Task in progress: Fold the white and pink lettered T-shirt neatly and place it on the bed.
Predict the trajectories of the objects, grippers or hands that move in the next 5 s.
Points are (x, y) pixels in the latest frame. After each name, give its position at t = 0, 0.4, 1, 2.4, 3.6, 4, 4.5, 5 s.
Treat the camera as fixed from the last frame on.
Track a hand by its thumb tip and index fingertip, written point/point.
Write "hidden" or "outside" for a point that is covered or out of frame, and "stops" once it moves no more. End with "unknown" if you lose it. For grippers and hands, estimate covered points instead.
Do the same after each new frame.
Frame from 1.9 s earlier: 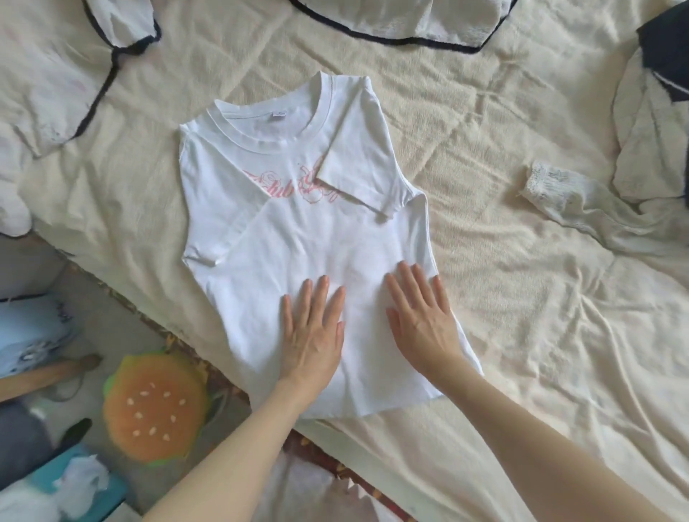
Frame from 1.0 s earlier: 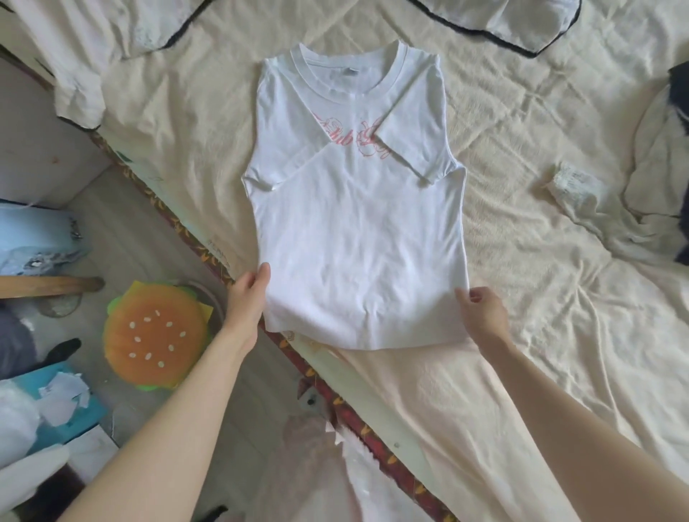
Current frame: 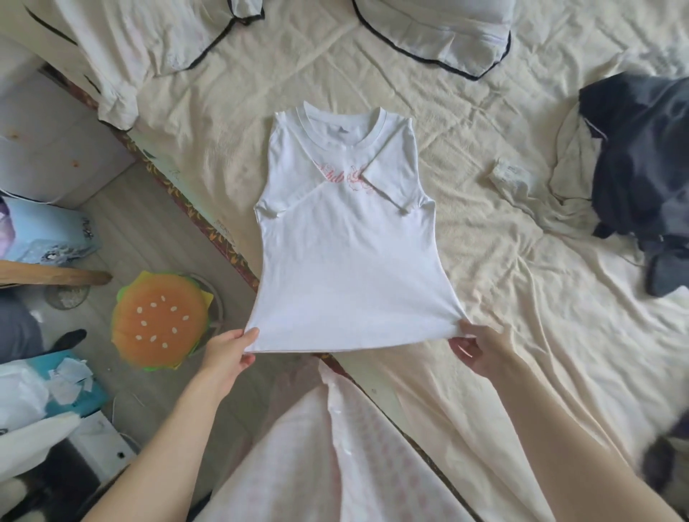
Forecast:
white T-shirt with pink lettering: (350, 237) (348, 232) (348, 195) (347, 185) (369, 207) (388, 213) (388, 221) (365, 253)
left hand: (257, 329)/(251, 331) (248, 283)/(245, 282) (258, 155)/(254, 154) (276, 200)/(265, 205) (329, 200)/(325, 203) (408, 255)/(406, 242) (358, 250)/(355, 252) (312, 262)/(311, 261)
right hand: (452, 329)/(460, 328) (460, 289)/(460, 284) (441, 159)/(443, 159) (423, 210)/(425, 213) (373, 249)/(360, 245) (442, 230)/(433, 235) (431, 250)/(431, 251) (404, 299)/(401, 301)

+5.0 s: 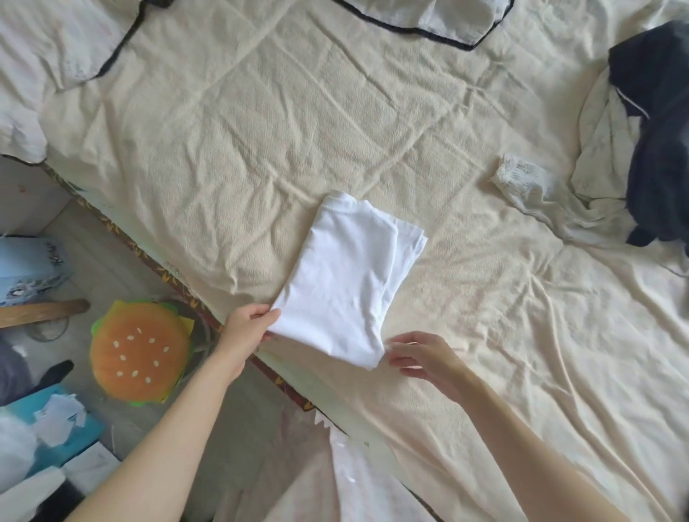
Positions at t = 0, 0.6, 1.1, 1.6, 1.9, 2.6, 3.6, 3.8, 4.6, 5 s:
white T-shirt with pink lettering: (347, 280) (348, 284) (323, 266) (325, 290) (364, 354) outside outside outside outside outside
left hand: (277, 309)/(277, 307) (281, 301)/(279, 307) (249, 250)/(254, 255) (235, 289)/(240, 297) (243, 379)/(252, 367) outside outside outside outside outside
right hand: (390, 349)/(388, 349) (360, 214)/(372, 214) (374, 226)/(369, 238) (398, 282)/(393, 283) (488, 447)/(492, 462) outside outside outside outside outside

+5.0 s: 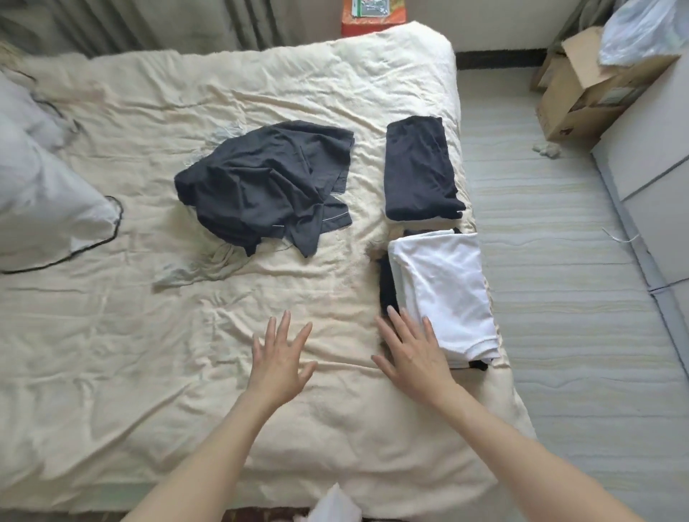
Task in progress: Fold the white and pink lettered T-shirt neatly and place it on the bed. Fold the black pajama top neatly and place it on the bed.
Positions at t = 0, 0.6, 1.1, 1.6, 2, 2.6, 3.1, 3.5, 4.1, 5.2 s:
black pajama top with white piping: (269, 183) (269, 183) (265, 180) (232, 192) (206, 270) (34, 428) outside outside outside outside
left hand: (315, 356)/(307, 317) (178, 345)/(165, 317) (198, 330)/(183, 293) (176, 295)/(176, 285) (144, 318)/(147, 311) outside unknown
right hand: (371, 350)/(376, 311) (227, 285)/(235, 258) (211, 212)/(220, 208) (199, 241)/(192, 248) (138, 299)/(131, 314) outside unknown

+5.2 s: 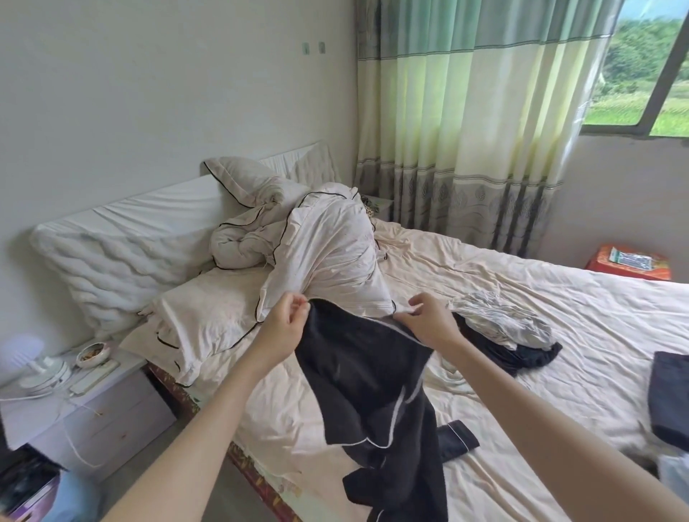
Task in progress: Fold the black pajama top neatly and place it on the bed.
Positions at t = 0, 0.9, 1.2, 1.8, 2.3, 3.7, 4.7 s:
black pajama top with white piping: (377, 404) (392, 435) (396, 465) (396, 447) (389, 444) (379, 373) (326, 295)
left hand: (307, 302)/(309, 304) (325, 382)/(306, 393) (317, 406)/(322, 416) (302, 402)/(306, 406) (293, 377)/(299, 376) (281, 277)/(280, 287) (250, 159)/(263, 149)
right hand: (393, 312)/(407, 306) (423, 356)/(418, 369) (429, 397)/(439, 404) (436, 368)/(435, 387) (434, 390)/(433, 401) (430, 268)/(429, 273) (404, 138)/(400, 162)

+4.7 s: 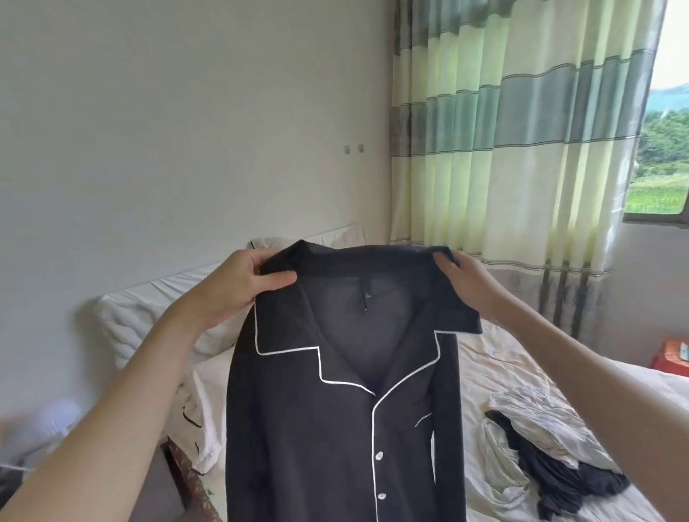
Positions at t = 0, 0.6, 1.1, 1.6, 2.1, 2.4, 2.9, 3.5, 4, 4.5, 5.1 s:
black pajama top with white piping: (355, 404) (345, 413) (336, 432) (355, 503) outside outside outside (335, 490) stops
left hand: (295, 273)/(307, 263) (269, 271)/(274, 275) (271, 291)/(277, 288) (274, 373)/(272, 370) (259, 487)/(266, 494) outside (210, 480)/(212, 469) (292, 392)/(288, 393) (298, 404)/(296, 405) (313, 413)/(313, 414) (292, 417)/(294, 420)
right hand: (433, 250)/(430, 269) (419, 321)/(389, 307) (397, 314)/(404, 317) (407, 370)/(431, 389) (443, 459)/(457, 473) outside (448, 475)/(499, 474) (362, 391)/(378, 395) (357, 405)/(367, 409) (352, 409)/(352, 412) (352, 411)/(358, 405)

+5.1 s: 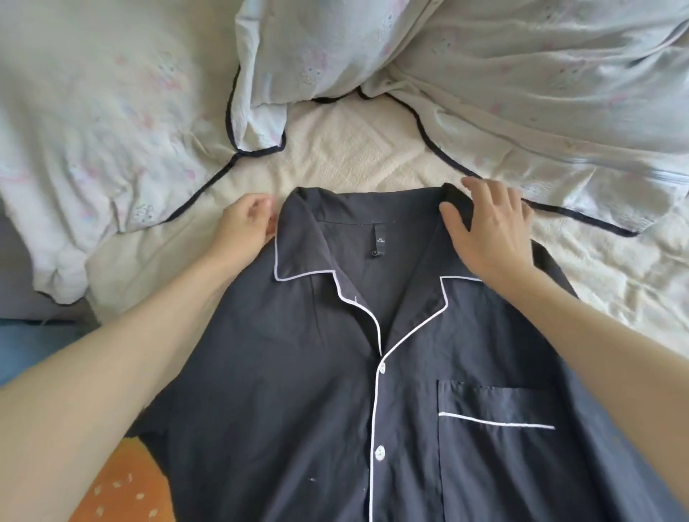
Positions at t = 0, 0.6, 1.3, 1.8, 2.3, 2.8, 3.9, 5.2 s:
black pajama top with white piping: (382, 398) (389, 449) (322, 504) (339, 486) (294, 500) (318, 482) (332, 433) (404, 396)
left hand: (265, 198)/(274, 199) (190, 367)/(207, 359) (147, 422)/(167, 430) (190, 410)/(198, 399) (78, 331)/(90, 331) (132, 278)/(116, 277) (193, 253)/(192, 235) (557, 243)/(550, 238)
right hand: (446, 203)/(464, 180) (282, 407)/(297, 348) (283, 410)/(316, 358) (258, 390)/(307, 350) (262, 400)/(305, 353) (275, 352)/(306, 337) (347, 232)/(350, 222) (640, 333)/(645, 344)

